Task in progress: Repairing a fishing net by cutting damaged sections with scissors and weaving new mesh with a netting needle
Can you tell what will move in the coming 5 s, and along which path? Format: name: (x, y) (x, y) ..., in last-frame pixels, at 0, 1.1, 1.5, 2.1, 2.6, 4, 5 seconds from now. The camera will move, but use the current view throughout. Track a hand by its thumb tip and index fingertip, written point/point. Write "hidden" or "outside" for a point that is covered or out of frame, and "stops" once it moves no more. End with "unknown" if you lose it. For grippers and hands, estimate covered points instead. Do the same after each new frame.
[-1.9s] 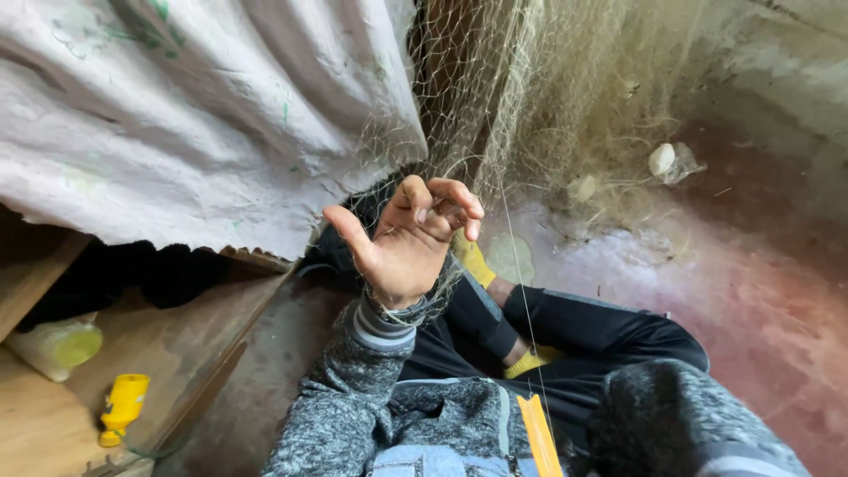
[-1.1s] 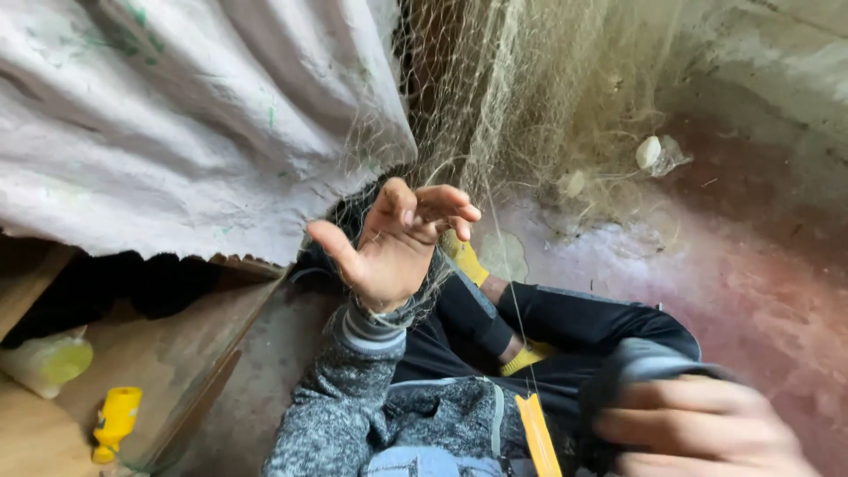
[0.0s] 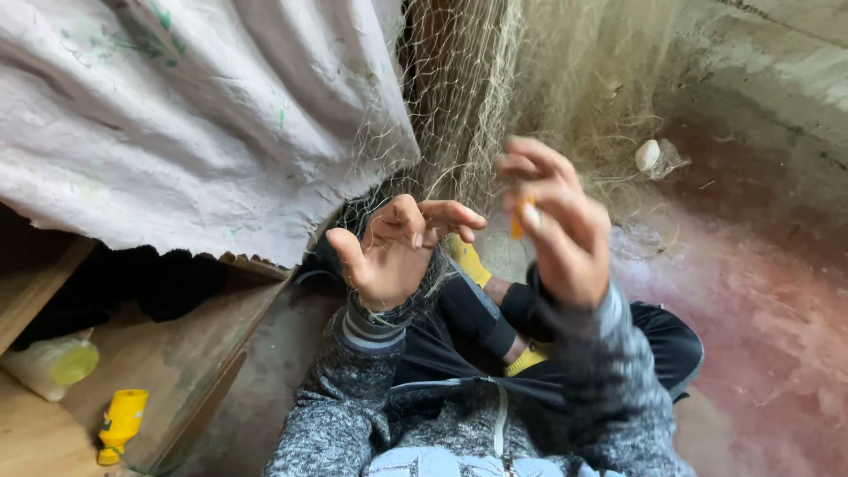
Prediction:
yellow-orange plastic netting needle: (521, 216) (526, 190) (530, 188) (538, 190) (555, 195) (519, 196) (547, 169)
pale nylon fishing net: (504, 106) (529, 93) (528, 83) (524, 88) (516, 94) (525, 97) (524, 90)
left hand: (325, 239)/(415, 247) (407, 185)/(420, 137) (399, 155)/(413, 146) (398, 168)/(407, 168) (407, 176)/(422, 176) (421, 171)/(433, 169) (428, 168)/(441, 168)
right hand: (529, 208)/(507, 208) (529, 183)/(515, 189) (533, 176)/(521, 184) (540, 181)/(530, 185) (560, 189)/(548, 190) (517, 186)/(508, 194) (548, 174)/(543, 174)

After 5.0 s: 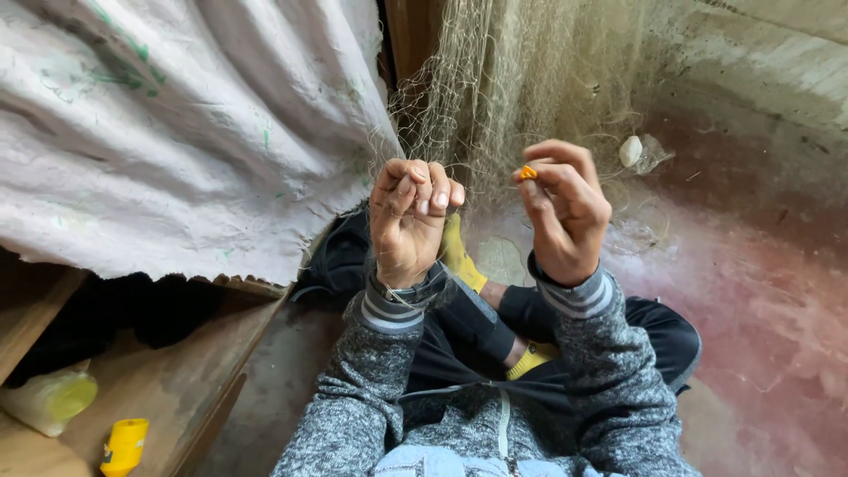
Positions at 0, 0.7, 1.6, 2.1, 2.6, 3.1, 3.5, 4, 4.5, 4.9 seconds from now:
yellow-orange plastic netting needle: (527, 174) (473, 177) (487, 167) (534, 166) (485, 174) (484, 169) (519, 181) (491, 146) (424, 62) (373, 125)
pale nylon fishing net: (497, 99) (502, 94) (512, 95) (513, 97) (511, 97) (513, 94) (500, 95) (489, 107) (478, 146) (447, 239)
left hand: (410, 180)/(422, 179) (402, 184)/(415, 186) (401, 189)/(417, 189) (392, 183)/(398, 181) (395, 189)/(404, 189) (395, 188)/(408, 189) (404, 193)/(413, 194) (395, 201)/(405, 197) (430, 179)/(412, 140) (436, 167)/(434, 177)
right hand: (527, 178)/(522, 178) (492, 183)/(475, 161) (497, 174)/(482, 156) (538, 172)/(529, 154) (505, 174)/(486, 158) (495, 176)/(479, 150) (518, 173)/(515, 166) unknown

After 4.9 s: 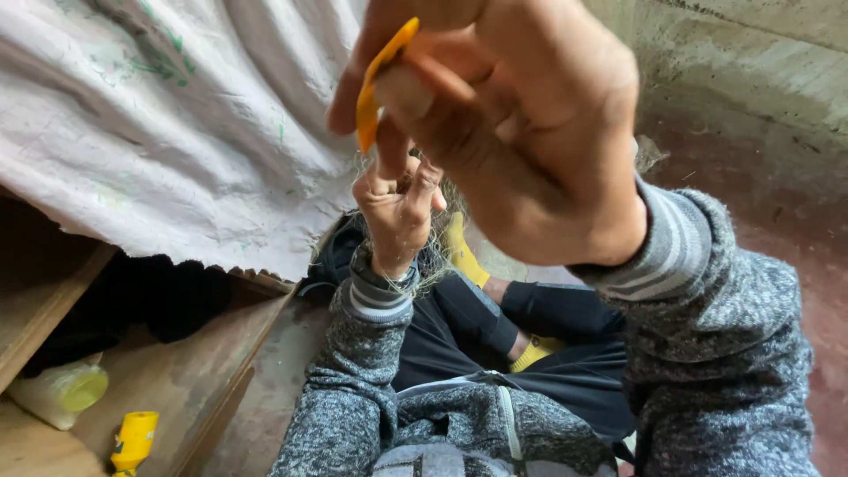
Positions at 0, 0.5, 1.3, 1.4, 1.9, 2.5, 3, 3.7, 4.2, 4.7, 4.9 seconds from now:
yellow-orange plastic netting needle: (376, 80) (367, 202) (438, 137) (439, 139) (431, 140) (444, 150) (439, 152) (438, 154) (430, 159) (528, 152) (574, 132)
pale nylon fishing net: (444, 225) (499, 56) (494, 73) (489, 74) (477, 81) (478, 83) (476, 85) (477, 93) (471, 94) (458, 108) (458, 114)
left hand: (433, 158)/(432, 168) (408, 164)/(413, 163) (394, 148)/(403, 153) (389, 150)/(402, 156) (393, 157)/(401, 156) (399, 161)/(408, 159) (399, 165)/(408, 165) (409, 168)/(418, 167) (408, 170)/(417, 168) (369, 175)/(378, 174) (338, 185)/(358, 180)
right hand: (402, 81)/(390, 17) (388, 206)/(335, 179) (457, 133)/(442, 130) (458, 135)/(440, 131) (442, 142)/(430, 140) (429, 152)/(423, 150) (444, 135)/(430, 156) (449, 155)/(443, 150) (441, 158)/(436, 151) (531, 156)/(523, 148) (578, 136)/(576, 129)

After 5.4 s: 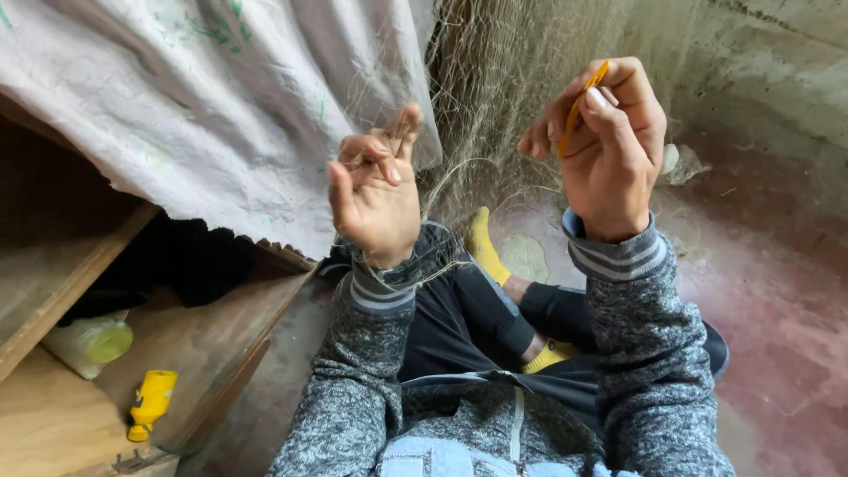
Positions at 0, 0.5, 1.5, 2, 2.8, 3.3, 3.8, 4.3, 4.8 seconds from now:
yellow-orange plastic netting needle: (579, 106) (585, 120) (601, 129) (535, 140) (559, 68) (559, 31) (551, 24) (537, 31) (424, 199)
pale nylon fishing net: (501, 95) (513, 95) (520, 92) (525, 77) (492, 93) (484, 97) (482, 97) (472, 106) (547, 113)
left hand: (331, 164)/(383, 157) (295, 172)/(375, 151) (305, 165)/(389, 156) (336, 190)/(407, 161) (348, 181)/(416, 167) (332, 173)/(407, 173) (330, 174)/(408, 174) (331, 177)/(408, 177) (402, 149)/(451, 172)
right hand: (588, 92)/(582, 94) (595, 108)/(583, 110) (610, 115)/(603, 115) (524, 151)/(524, 124) (527, 82)/(517, 101) (520, 44)/(511, 56) (516, 32)/(505, 42) (507, 33)/(493, 39) (437, 201)/(425, 159)

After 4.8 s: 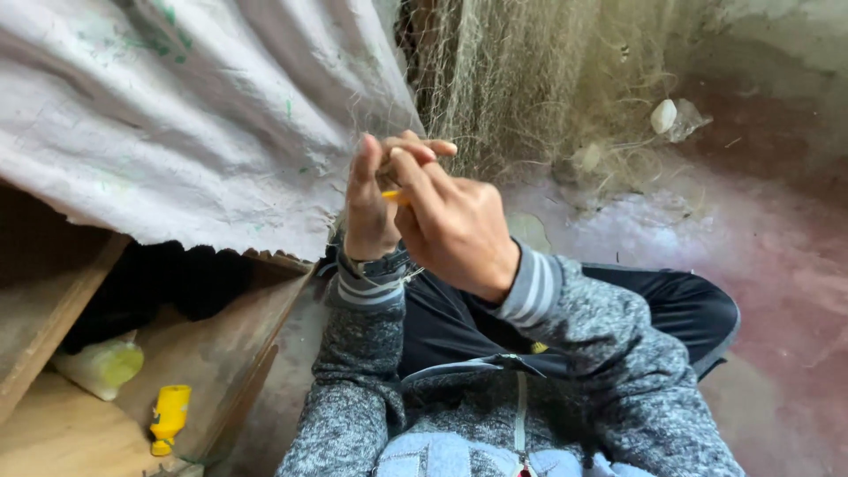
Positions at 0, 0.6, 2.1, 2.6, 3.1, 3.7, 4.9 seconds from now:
yellow-orange plastic netting needle: (394, 195) (517, 116) (450, 122) (451, 109) (538, 87) (536, 131) (484, 178)
pale nylon fishing net: (517, 86) (530, 68) (538, 65) (541, 63) (511, 60) (507, 74) (515, 81)
left hand: (368, 142)/(423, 161) (404, 150)/(418, 162) (393, 155)/(409, 169) (399, 146)/(416, 154) (376, 150)/(401, 167) (372, 148)/(386, 153) (429, 82)/(437, 93)
right hand: (408, 195)/(388, 152) (512, 131)/(504, 110) (456, 120)/(440, 121) (450, 137)/(449, 138) (518, 102)/(510, 100) (493, 148)/(485, 147) (460, 184)/(441, 185)

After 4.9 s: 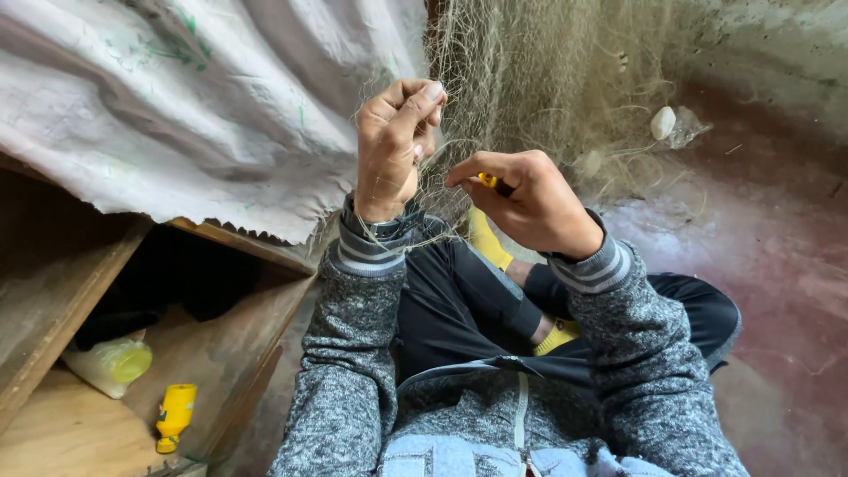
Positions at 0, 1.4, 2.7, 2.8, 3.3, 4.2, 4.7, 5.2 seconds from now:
yellow-orange plastic netting needle: (488, 179) (485, 88) (620, 65) (619, 64) (574, 74) (572, 84) (572, 89) (583, 74)
pale nylon fishing net: (517, 86) (501, 47) (566, 12) (562, 9) (499, 3) outside outside outside
left hand: (434, 87)/(442, 97) (393, 110)/(412, 115) (471, 62)/(483, 60) (461, 63)/(470, 64) (391, 61)/(407, 76) (398, 60)/(409, 72) (385, 64)/(400, 69) (405, 84)/(421, 93)
right hand: (464, 184)/(446, 185) (447, 88)/(436, 83) (585, 54)/(577, 60) (584, 55)/(577, 60) (540, 66)/(537, 70) (539, 75)/(534, 82) (538, 80)/(534, 86) (546, 65)/(542, 72)

